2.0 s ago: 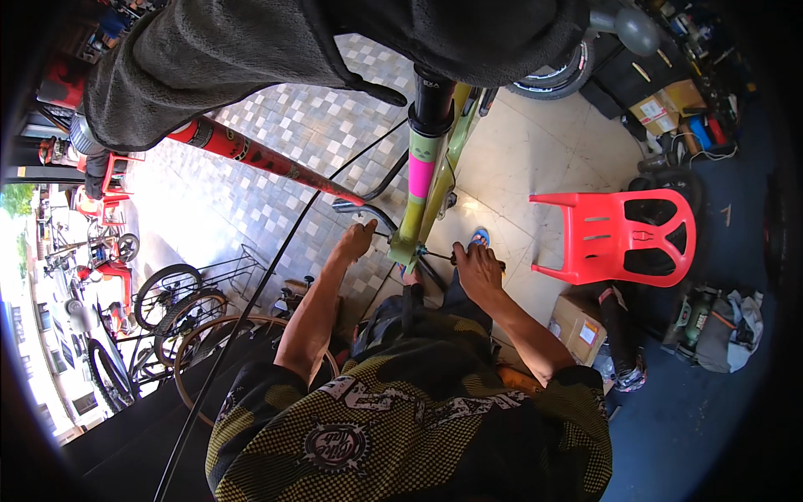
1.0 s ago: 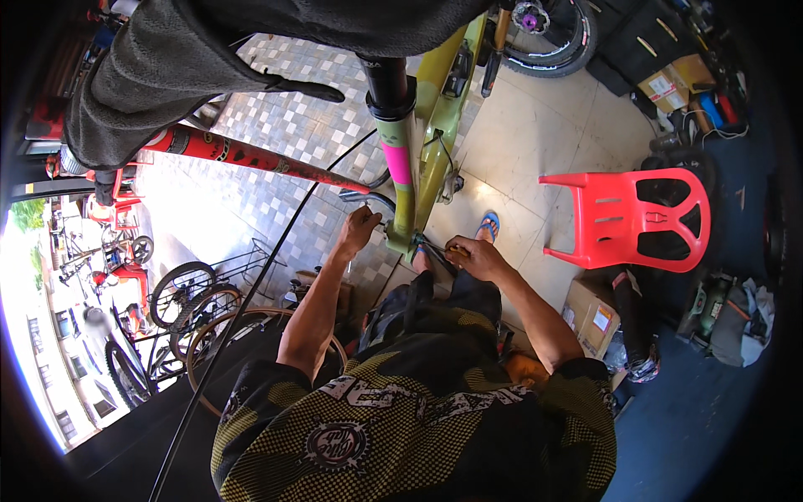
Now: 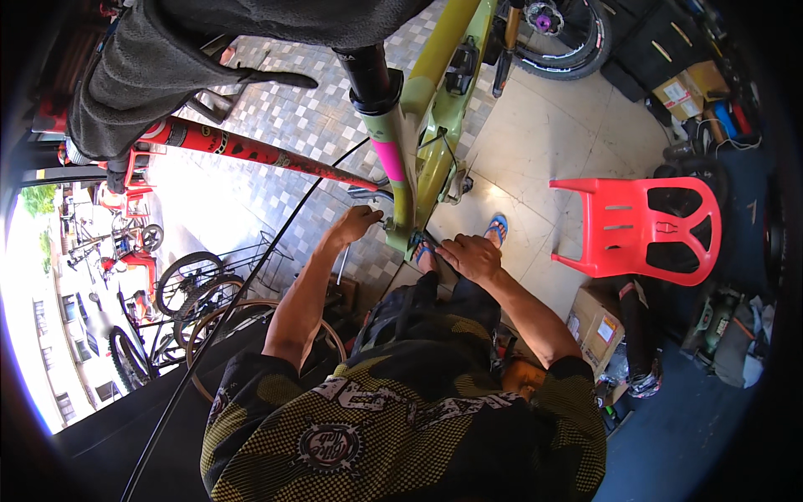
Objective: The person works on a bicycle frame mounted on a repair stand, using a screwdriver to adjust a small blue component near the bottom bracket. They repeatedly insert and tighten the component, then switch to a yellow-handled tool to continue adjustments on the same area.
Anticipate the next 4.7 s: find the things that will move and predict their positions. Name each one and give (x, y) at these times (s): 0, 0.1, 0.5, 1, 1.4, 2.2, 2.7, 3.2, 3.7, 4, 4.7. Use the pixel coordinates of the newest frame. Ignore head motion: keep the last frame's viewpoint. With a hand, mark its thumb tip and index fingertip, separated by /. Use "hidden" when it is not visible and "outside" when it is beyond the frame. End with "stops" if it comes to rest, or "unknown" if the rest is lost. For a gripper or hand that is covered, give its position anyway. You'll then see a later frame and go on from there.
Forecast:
yellow-handled folding hex tool: (449, 252) (448, 254) (459, 269) (454, 278) (436, 268) (455, 247) (460, 251) (471, 252) stops
silver L-shaped hex key: (345, 257) (347, 258) (347, 259) (346, 260) (363, 223) (365, 228) (378, 234) (402, 217) (409, 206) (397, 202) hidden
small blue press component: (418, 236) (417, 237) (417, 238) (418, 238) (421, 238) (425, 237) (437, 235) stops
left hand: (382, 212)/(372, 224) (381, 212)/(372, 224) (381, 214)/(372, 222) (380, 214)/(373, 220) (366, 221)/(370, 222) (358, 242)/(365, 237) (362, 254)/(368, 255) (389, 228)/(396, 229) (397, 207)/(408, 208) (387, 195)/(388, 194) (388, 194)/(379, 205)
right hand: (441, 252)/(449, 246) (439, 253)/(446, 248) (437, 245)/(439, 259) (444, 235)/(439, 255) (430, 262)/(433, 263) (435, 243)/(444, 243) (445, 251)/(457, 247) (457, 248)/(469, 253) (457, 249)/(468, 253) (455, 248)/(463, 251) (457, 247)/(465, 247)

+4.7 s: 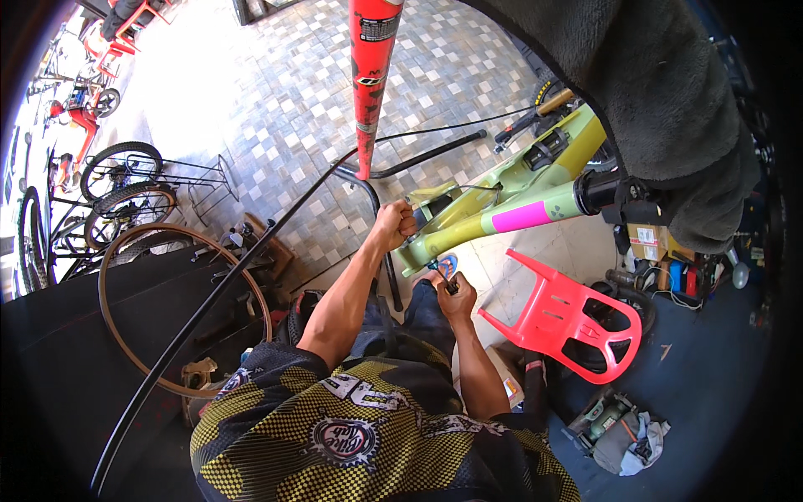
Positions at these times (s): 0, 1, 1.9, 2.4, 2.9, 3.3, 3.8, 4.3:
yellow-handled folding hex tool: (450, 286) (445, 287) (438, 317) (435, 282) (454, 292) (445, 317) (429, 303) (434, 296)
silver L-shaped hex key: hidden hidden (379, 196) (379, 196) (390, 216) (365, 208) (365, 256) (361, 253)
left hand: (409, 204)/(398, 210) (408, 200)/(391, 207) (399, 200)/(384, 217) (386, 199)/(379, 206) (402, 212)/(377, 226) (382, 201)/(376, 209) (404, 228)/(403, 226) (407, 226)/(399, 227)
right hand: (442, 281)/(449, 284) (432, 291)/(441, 284) (427, 285)/(430, 293) (430, 279)/(434, 284) (437, 281)/(447, 281) (439, 278)/(437, 283) (434, 263)/(425, 265) (433, 263)/(431, 264)

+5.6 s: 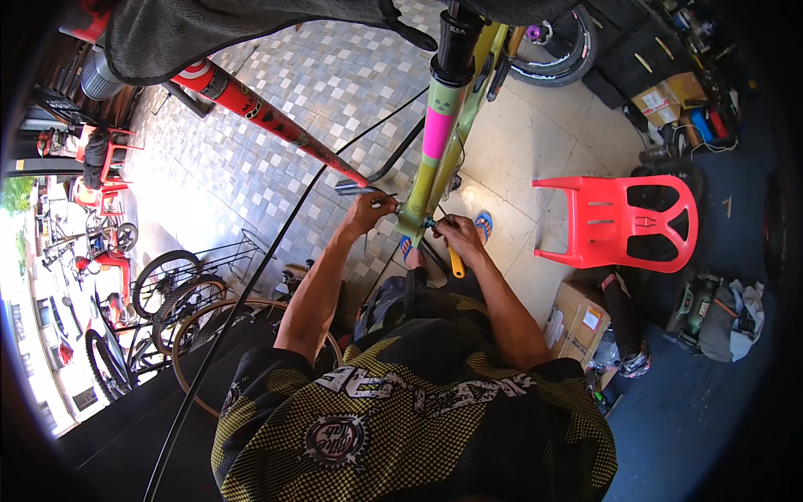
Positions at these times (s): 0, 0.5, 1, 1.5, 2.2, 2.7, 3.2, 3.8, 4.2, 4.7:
yellow-handled folding hex tool: (454, 256) (467, 270) (474, 274) (472, 265) (477, 261) (476, 261) (468, 240) (461, 261) (448, 256) (448, 254)
silver L-shaped hex key: (366, 238) (367, 240) (367, 243) (384, 211) (392, 205) (357, 231) (356, 230) (355, 236) (353, 233) (372, 212)
left hand: (396, 206)/(395, 202) (394, 201)/(392, 208) (383, 196)/(390, 206) (387, 207)/(389, 214) (390, 202)/(388, 209) (393, 199)/(383, 209) (394, 199)/(383, 210) (383, 195)/(389, 196) (389, 202)/(392, 198) (393, 206)/(394, 203)
right hand: (436, 225)/(436, 231) (449, 230)/(451, 238) (456, 253)/(449, 246) (450, 247)/(443, 241) (455, 245)/(444, 244) (455, 242)/(442, 246) (471, 244)/(469, 225) (462, 226)/(456, 233) (435, 225)/(432, 230) (436, 224)/(430, 229)

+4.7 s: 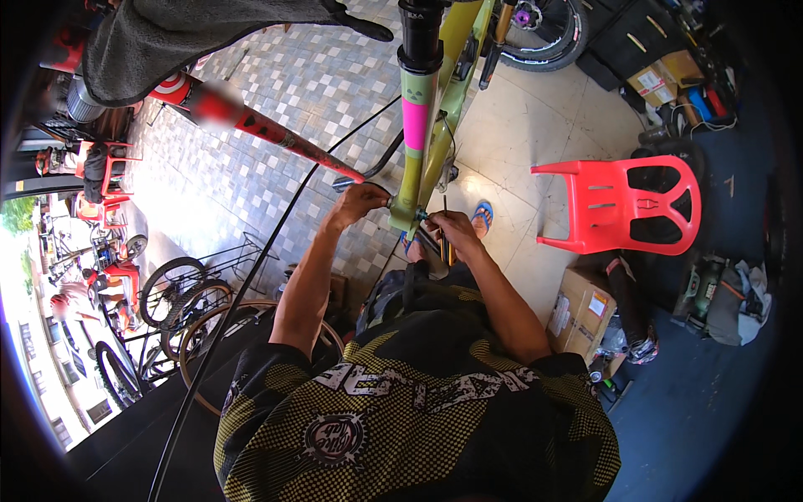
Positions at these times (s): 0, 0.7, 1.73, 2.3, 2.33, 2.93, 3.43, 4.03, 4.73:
yellow-handled folding hex tool: (445, 246) (444, 223) (445, 224) (446, 231) (446, 231) (445, 225) (444, 240) (445, 234) (431, 220)
right hand: (432, 216)/(426, 222) (429, 221)/(433, 216) (429, 224)/(432, 218) (431, 229)/(435, 224) (431, 229)/(435, 225) (431, 222)/(435, 220) (432, 219)/(433, 217) (430, 222)/(431, 214) (416, 224)/(425, 206)

